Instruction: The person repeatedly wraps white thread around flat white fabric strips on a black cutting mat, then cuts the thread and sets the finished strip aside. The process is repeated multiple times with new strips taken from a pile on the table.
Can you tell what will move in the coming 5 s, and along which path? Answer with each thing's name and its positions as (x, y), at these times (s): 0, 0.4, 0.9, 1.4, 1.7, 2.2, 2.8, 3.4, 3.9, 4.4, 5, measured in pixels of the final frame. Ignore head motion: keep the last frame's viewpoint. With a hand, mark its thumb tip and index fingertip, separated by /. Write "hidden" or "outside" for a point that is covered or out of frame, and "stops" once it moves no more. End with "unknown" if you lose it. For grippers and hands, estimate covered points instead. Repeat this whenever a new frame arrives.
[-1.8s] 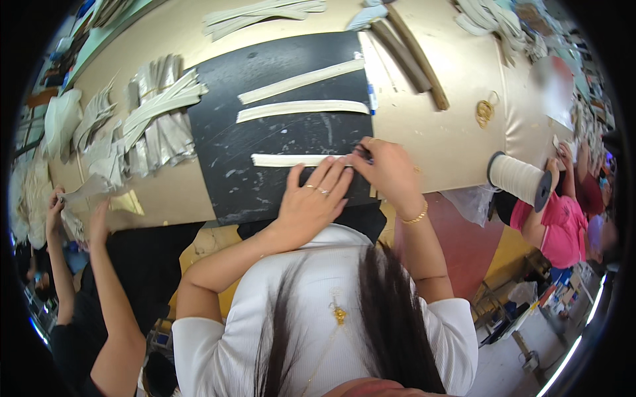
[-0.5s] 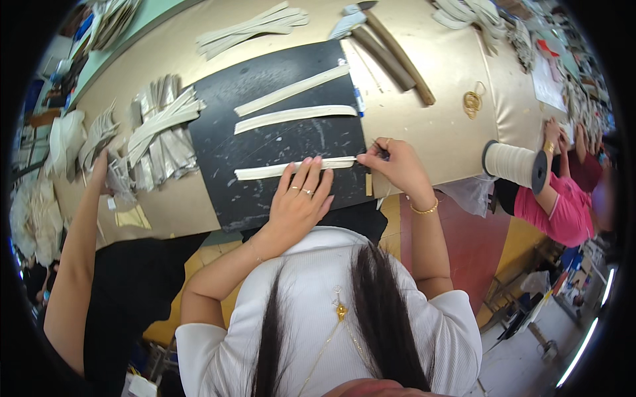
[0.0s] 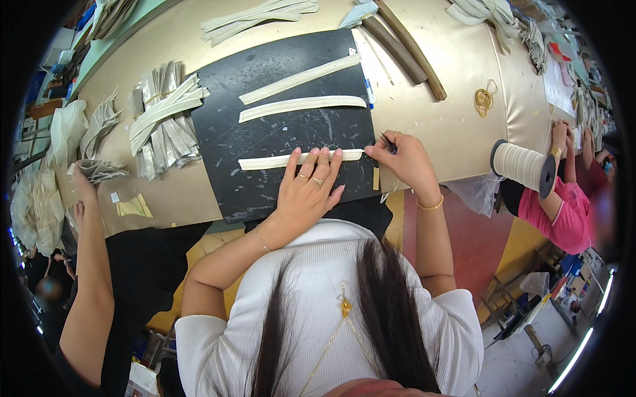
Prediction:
white fabric strip: (300, 159) (300, 160) (300, 160) (304, 168) (300, 168) (300, 169) (300, 169) (300, 167) (308, 167) stops
purple-handled thread snips: (389, 144) (387, 144) (385, 144) (369, 126) (369, 130) (364, 168) (357, 167) (353, 168) (352, 168) (353, 164) (357, 162)
left hand: (337, 188)/(339, 153) (338, 188)/(342, 154) (352, 182)/(357, 153) (328, 160)/(348, 147) (325, 155)/(346, 140) (325, 154)/(347, 139) (324, 154)/(344, 141) (320, 158)/(342, 146) (320, 154)/(346, 138) (330, 165)/(331, 146) (345, 120)/(336, 115)
right hand: (366, 150)/(383, 153) (366, 150)/(383, 154) (367, 149)/(382, 153) (360, 131)/(369, 124) (364, 131)/(368, 122) (365, 171)/(357, 139) (360, 174)/(354, 134) (357, 175)/(353, 134) (357, 173)/(352, 133) (361, 164)/(353, 135) (366, 162)/(352, 133)

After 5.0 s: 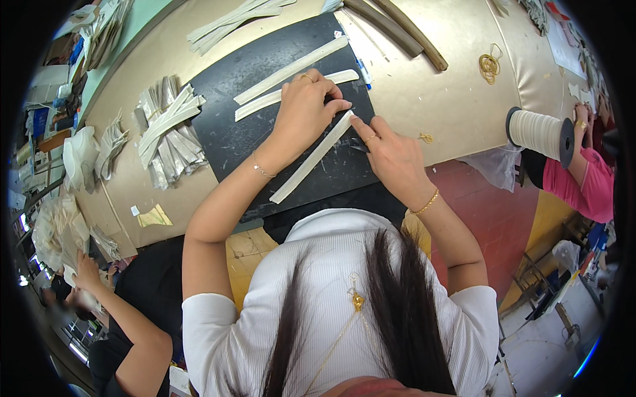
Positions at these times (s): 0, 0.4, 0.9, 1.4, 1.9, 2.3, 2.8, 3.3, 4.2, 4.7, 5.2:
white fabric strip: (314, 158) (314, 158) (314, 160) (309, 156) (327, 157) (301, 161) (294, 163) stops
purple-handled thread snips: (364, 147) (363, 147) (364, 148) (376, 117) (319, 112) (429, 121) (418, 170) (382, 157) (272, 127) (290, 158) (289, 164)
length of white thread: hidden hidden hidden (393, 175) (367, 162) (351, 154) (359, 149) (425, 170) (391, 177) (302, 195) (302, 195)
left hand: (345, 105)/(335, 101) (345, 108)/(335, 101) (339, 114)/(349, 106) (313, 127)/(332, 113) (302, 143)/(297, 126) (272, 145)/(265, 129) (263, 142)/(259, 126) (264, 140)/(258, 124) (271, 156)/(256, 139) stops
right hand: (374, 145)/(354, 118) (372, 148)/(353, 118) (371, 151)/(354, 119) (359, 118)/(366, 116) (307, 118)/(317, 111) (408, 126)/(409, 123) (419, 169)/(420, 164) (519, 223)/(521, 217) (271, 131)/(270, 121) (291, 156)/(268, 140) (295, 160)/(267, 142)

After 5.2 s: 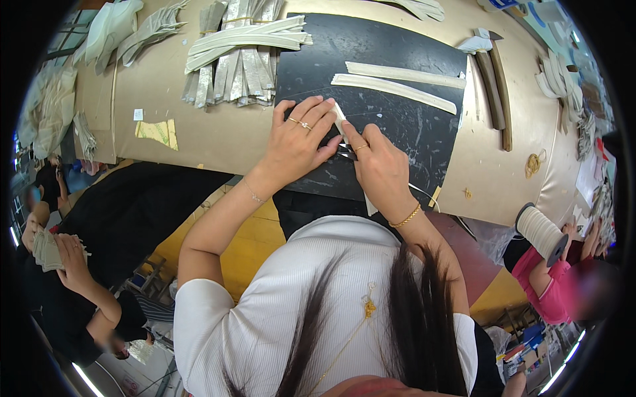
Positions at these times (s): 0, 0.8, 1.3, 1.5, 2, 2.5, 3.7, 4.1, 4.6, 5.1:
white fabric strip: (356, 154) (355, 154) (356, 154) (352, 143) (347, 138) (346, 137) stops
purple-handled thread snips: (351, 153) (350, 158) (365, 153) (373, 166) (364, 171) (361, 172) (376, 200) (377, 199) (375, 199) (371, 199)
left hand: (333, 138)/(334, 113) (328, 133)/(323, 98) (329, 148)/(343, 122) (325, 139)/(333, 111) (324, 138)/(330, 109) (332, 157)/(345, 128) (340, 171)/(353, 144) (342, 181)/(358, 157) (344, 190)/(362, 162) (345, 193)/(364, 164)
right hand: (356, 152)/(344, 121) (355, 153)/(346, 124) (362, 153)/(355, 128) (370, 166)/(363, 143) (370, 169)/(359, 143) (369, 167)/(356, 142) (382, 196)/(372, 173) stops

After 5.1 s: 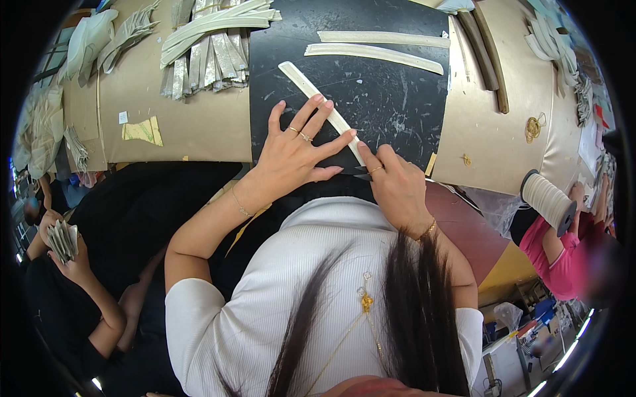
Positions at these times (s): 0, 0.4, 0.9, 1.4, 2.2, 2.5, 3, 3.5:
white fabric strip: (326, 107) (327, 107) (328, 112) (327, 112) (322, 100) (327, 103) (322, 99) (316, 97)
purple-handled thread snips: (363, 174) (364, 177) hidden hidden (396, 185) (402, 143) (399, 137) (398, 130)
length of white thread: (449, 189) (449, 189) (449, 189) (449, 189) (449, 189) (466, 194) (470, 195) (475, 198)
left hand: (336, 170)/(352, 136) (340, 172)/(353, 141) (341, 170)/(355, 143) (343, 181)/(363, 160) (364, 108)/(353, 103) (363, 96)/(351, 102) (362, 94)/(348, 101) (358, 92)/(346, 100)
right hand: (372, 171)/(364, 143) (372, 170)/(362, 144) (387, 190)/(369, 164) (387, 189)/(369, 161) (388, 167)/(377, 142) (404, 125)/(385, 100) (401, 113)/(378, 92) (400, 107)/(373, 90)

